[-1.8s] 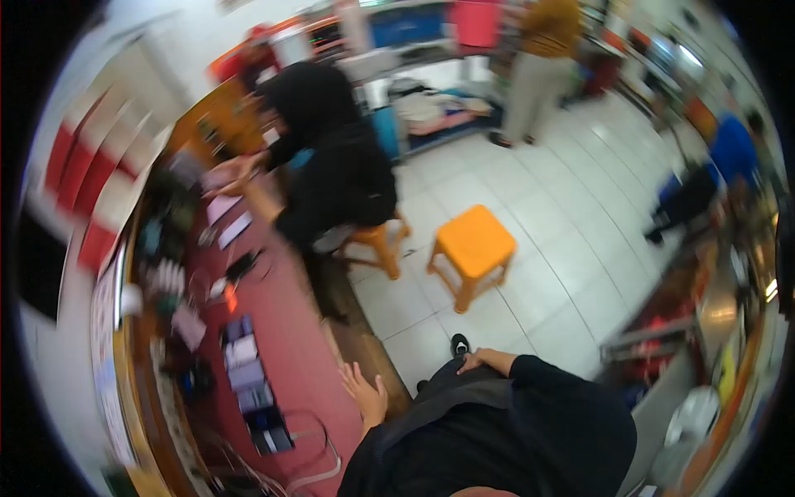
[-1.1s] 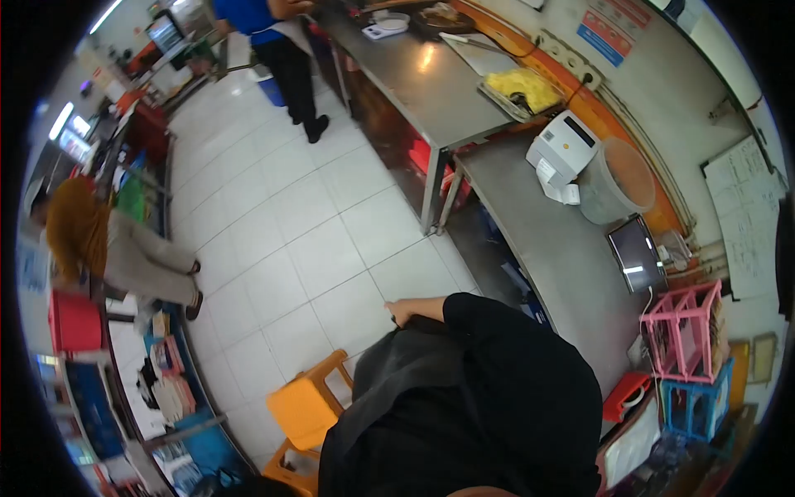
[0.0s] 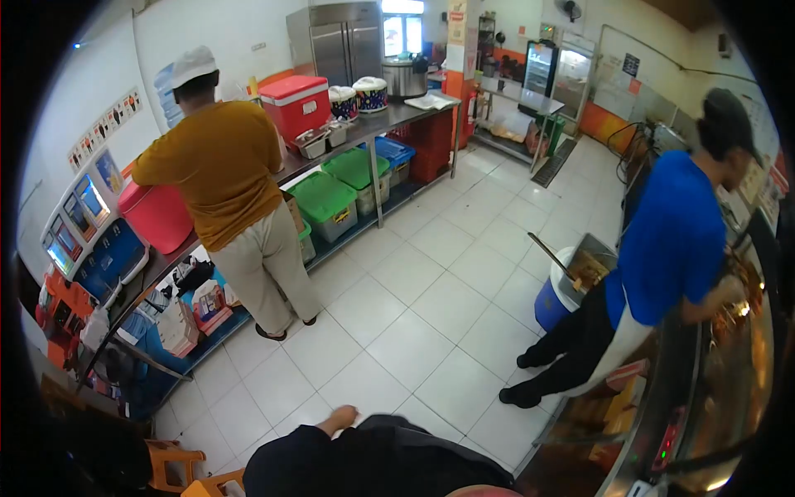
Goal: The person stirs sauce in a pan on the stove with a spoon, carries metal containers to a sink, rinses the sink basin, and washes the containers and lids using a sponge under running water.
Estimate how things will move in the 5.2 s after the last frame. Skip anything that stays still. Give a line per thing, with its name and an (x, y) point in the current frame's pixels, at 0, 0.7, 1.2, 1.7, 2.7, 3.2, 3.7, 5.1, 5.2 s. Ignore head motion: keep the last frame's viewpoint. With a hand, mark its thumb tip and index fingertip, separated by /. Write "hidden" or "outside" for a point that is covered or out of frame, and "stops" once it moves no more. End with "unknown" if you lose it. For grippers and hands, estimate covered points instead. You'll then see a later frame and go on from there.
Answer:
left hand: (354, 418)/(353, 415) (467, 192)/(466, 193) (456, 175)/(452, 177) (525, 137)/(521, 139) (575, 142)/(574, 142) (638, 138)/(638, 141) (665, 146)/(666, 149) stops
right hand: (504, 447)/(512, 446) (502, 263)/(503, 268) (517, 197)/(516, 201) (538, 176)/(536, 179) (614, 148)/(616, 150) (666, 144)/(669, 143) (678, 153)/(680, 153) (686, 160)/(687, 161) (686, 159)/(686, 160)

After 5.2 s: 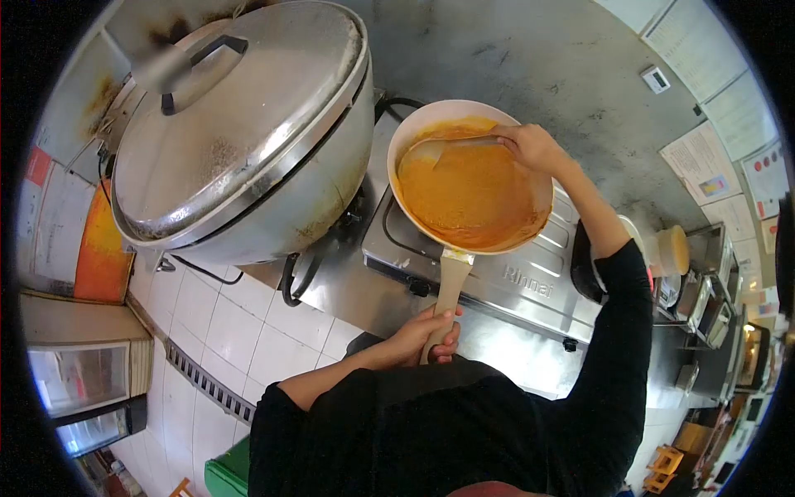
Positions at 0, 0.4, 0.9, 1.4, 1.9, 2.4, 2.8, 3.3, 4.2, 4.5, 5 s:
metal stirring spoon: (457, 144) (484, 183) (511, 127) (538, 185) (500, 236) (500, 247) (491, 198) (534, 182) (533, 215) (525, 176) (474, 153)
right hand: (505, 142)/(495, 134) (545, 177)/(527, 168) (558, 147)/(554, 134) (582, 209)/(580, 204) (547, 253)/(548, 253) (541, 296)/(541, 278) (525, 242)/(524, 230) (557, 226)/(560, 217) (557, 260)/(558, 249) (542, 216)/(546, 210) (511, 174)/(514, 172)

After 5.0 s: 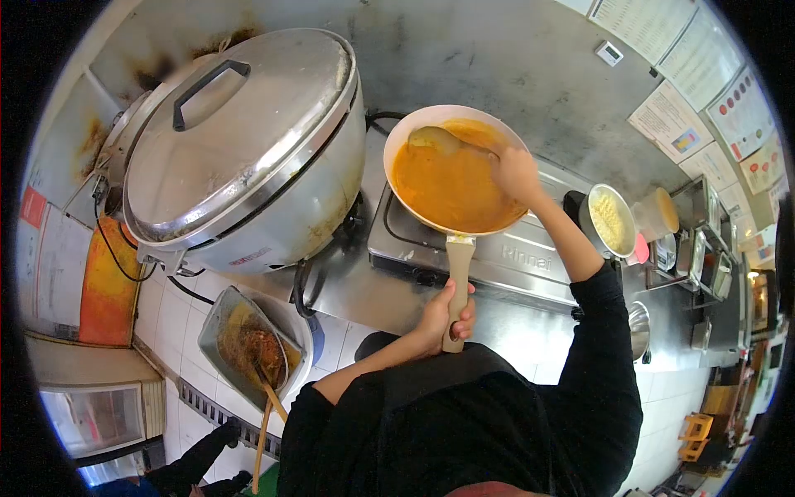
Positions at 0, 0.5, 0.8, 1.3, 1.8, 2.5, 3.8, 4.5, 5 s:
frying pan with beige handle: (457, 173) (460, 171) (459, 171) (460, 154) stops
metal stirring spoon: (457, 143) (476, 193) (501, 183) (558, 249) (566, 269) (566, 269) (566, 269) (566, 269) hidden
rectangular steel container: (699, 335) (699, 335) (699, 335) (699, 335) (699, 335) (699, 335) (675, 392) (559, 496) outside
rectangular steel lid: (707, 335) (707, 335) (707, 335) (707, 335) (707, 335) (707, 335) (698, 382) outside outside
small black-handled ladle: hidden hidden hidden hidden hidden hidden (679, 390) outside hidden
left hand: (450, 278)/(472, 291) (447, 276)/(473, 287) (446, 276)/(474, 284) (504, 382)/(503, 384) (601, 442)/(593, 441) (681, 374)/(681, 374) (682, 404)/(678, 399) outside outside
right hand: (493, 157)/(495, 156) (531, 215)/(516, 198) (545, 226)/(534, 203) (567, 319)/(579, 295) (641, 432)/(639, 436) (719, 347)/(720, 346) (702, 385)/(702, 383) outside outside

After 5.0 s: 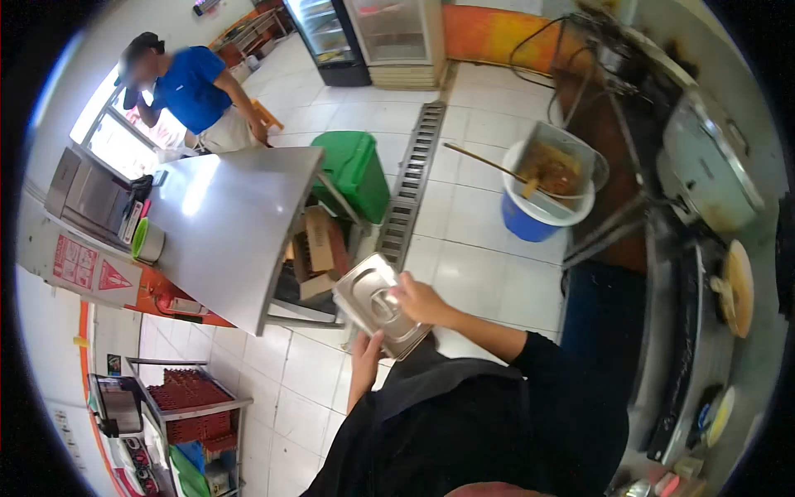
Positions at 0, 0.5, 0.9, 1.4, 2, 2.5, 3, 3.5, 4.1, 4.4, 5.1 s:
rectangular steel container: (388, 316) (384, 146) (354, 116) (370, 69) (327, 47) (306, 40) (272, 48) (269, 45) (258, 37) (251, 39) (237, 27)
rectangular steel lid: (381, 304) (382, 142) (351, 115) (370, 68) (325, 48) (305, 40) (270, 48) (269, 45) (258, 37) (251, 39) (236, 28)
small black-handled ladle: hidden hidden hidden (347, 67) (306, 52) (291, 43) (259, 52) (261, 46) (251, 39) (244, 41) (229, 30)
left hand: (378, 333)/(383, 325) (368, 151)/(376, 152) (343, 113)/(348, 117) (360, 67)/(362, 74) (325, 46)/(327, 49) (300, 40)/(302, 45) (264, 79)/(263, 83) (248, 74)/(248, 75) (241, 62)/(241, 65) (240, 59)/(240, 62) (234, 28)/(234, 29)
right hand: (389, 293)/(403, 286) (387, 127)/(395, 133) (354, 108)/(359, 110) (371, 59)/(371, 68) (323, 42)/(328, 46) (303, 36)/(305, 39) (270, 45)/(272, 47) (268, 41)/(271, 43) (258, 34)/(259, 36) (250, 36)/(252, 38) (236, 25)/(236, 27)

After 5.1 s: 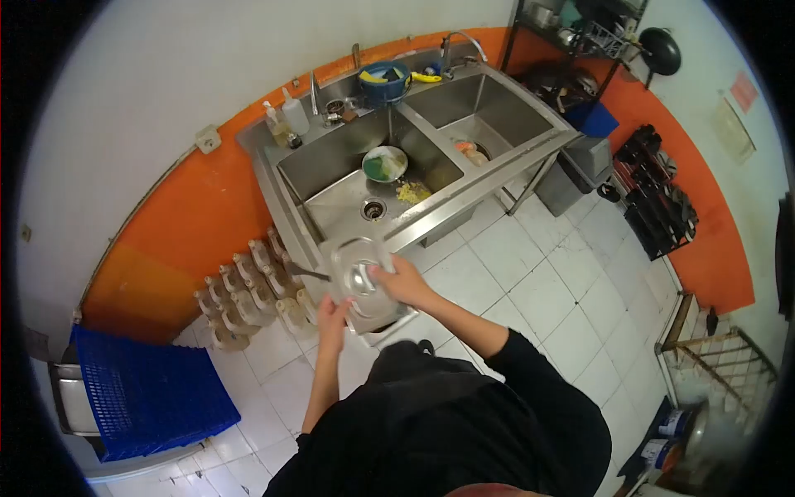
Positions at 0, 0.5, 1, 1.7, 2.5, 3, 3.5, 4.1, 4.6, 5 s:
rectangular steel container: (373, 302) (338, 207) (360, 215) (357, 198) (395, 158) (387, 179) (369, 212) (309, 255) (315, 248) (319, 261)
rectangular steel lid: (364, 281) (326, 202) (348, 215) (345, 197) (384, 155) (375, 176) (359, 211) (299, 250) (303, 246) (306, 261)
small black-handled ladle: (306, 272) (283, 213) (313, 224) (308, 207) (353, 156) (352, 175) (330, 222) (260, 261) (265, 266) (273, 288)
steel bowl of green vegetables: (385, 164) (385, 164) (384, 168) (366, 177) (486, 122) (494, 140) stops
left hand: (350, 301)/(346, 296) (324, 212)/(317, 211) (349, 215)/(341, 222) (347, 201)/(339, 203) (389, 159)/(379, 162) (385, 177)/(374, 184) (367, 212)/(354, 221) (302, 254)/(292, 261) (307, 254)/(298, 256) (311, 268)/(302, 272)
right hand: (373, 271)/(373, 263) (356, 172)/(355, 174) (389, 180)/(381, 176) (382, 179)/(376, 180) (496, 124)/(491, 122) (494, 134)/(484, 129) (362, 132)/(355, 120) (331, 151)/(330, 151) (308, 144)/(315, 143) (320, 91)/(321, 96)

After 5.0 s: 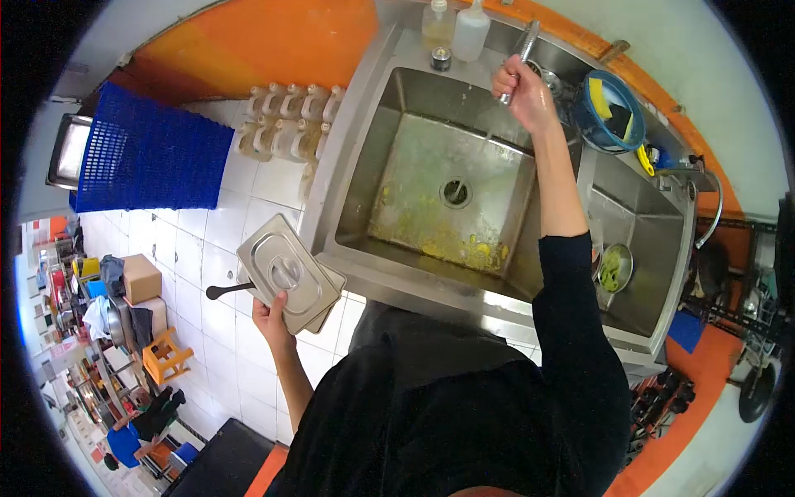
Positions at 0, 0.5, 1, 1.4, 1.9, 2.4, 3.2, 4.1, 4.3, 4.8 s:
rectangular steel container: (298, 283) (292, 292) (295, 284) (298, 289) (294, 299) (295, 301) (310, 283) (331, 267) (344, 282) (371, 316)
rectangular steel lid: (286, 272) (282, 281) (286, 273) (287, 280) (284, 291) (285, 292) (299, 273) (318, 259) (330, 276) (355, 317)
small black-handled ladle: (229, 290) (229, 295) (232, 281) (234, 284) (234, 297) (233, 295) (249, 268) (266, 250) (275, 272) hidden
left hand: (281, 293)/(274, 282) (277, 300)/(271, 290) (281, 291)/(274, 283) (283, 296)/(275, 287) (281, 305)/(273, 298) (281, 306)/(275, 298) (295, 286)/(287, 276) (316, 273)/(306, 265) (327, 288)/(316, 281) (356, 328)/(344, 326)
right hand: (516, 57)/(510, 66) (495, 248)/(494, 248) (464, 200)/(460, 207) (480, 241)/(477, 242) (453, 253)/(445, 255) (450, 209)/(448, 202) (460, 215)/(469, 194) (462, 151)/(483, 136) (443, 149)/(453, 125) (425, 172)/(415, 166)

